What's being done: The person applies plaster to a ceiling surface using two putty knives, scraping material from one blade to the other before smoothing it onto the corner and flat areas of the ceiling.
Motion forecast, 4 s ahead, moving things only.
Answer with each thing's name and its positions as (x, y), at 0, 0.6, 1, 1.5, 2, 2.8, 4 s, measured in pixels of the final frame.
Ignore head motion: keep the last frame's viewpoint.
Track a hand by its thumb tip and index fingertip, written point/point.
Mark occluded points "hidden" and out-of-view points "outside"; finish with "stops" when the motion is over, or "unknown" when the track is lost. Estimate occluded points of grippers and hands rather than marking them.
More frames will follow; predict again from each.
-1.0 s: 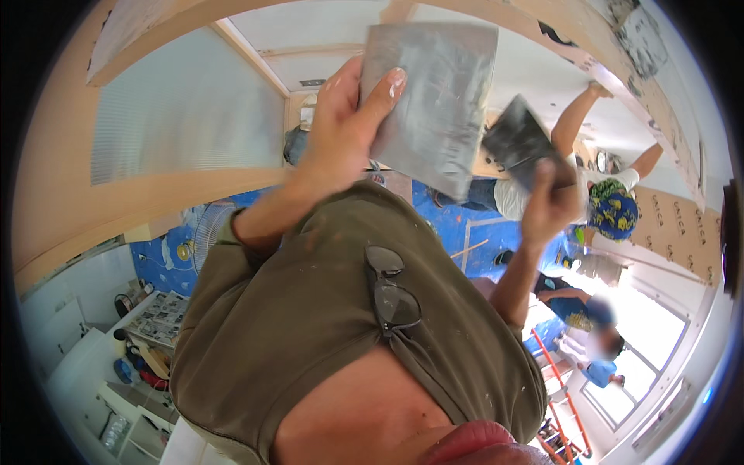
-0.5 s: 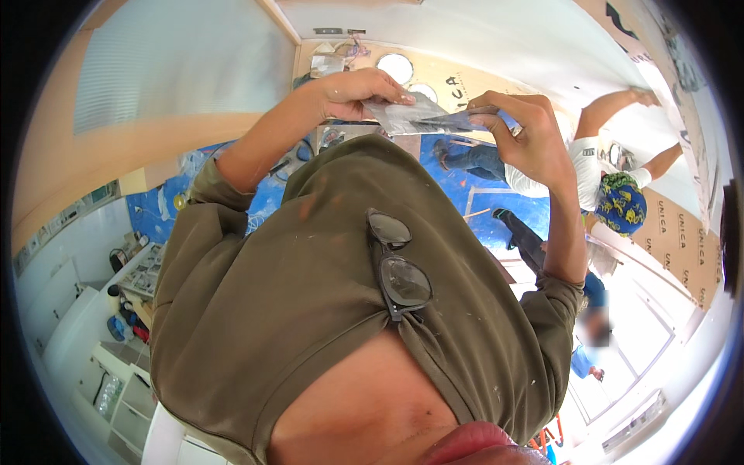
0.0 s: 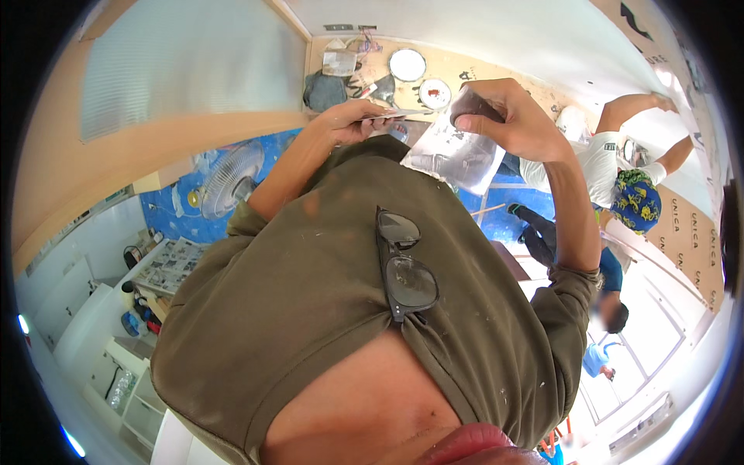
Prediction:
light gray rectangular metal putty blade: (391, 115) (404, 76) (389, 27) (386, 64) (368, 66) (373, 78) (368, 83)
dark tapered metal putty scraper: (458, 146) hidden (497, 61) (456, 84) (441, 93) (415, 87) (470, 72)
left hand: (389, 110)/(399, 118) (381, 58)/(399, 57) (345, 11)/outside (352, 49)/(362, 37) (344, 53)/(356, 42) (349, 62)/(340, 45) (340, 64)/(353, 58)

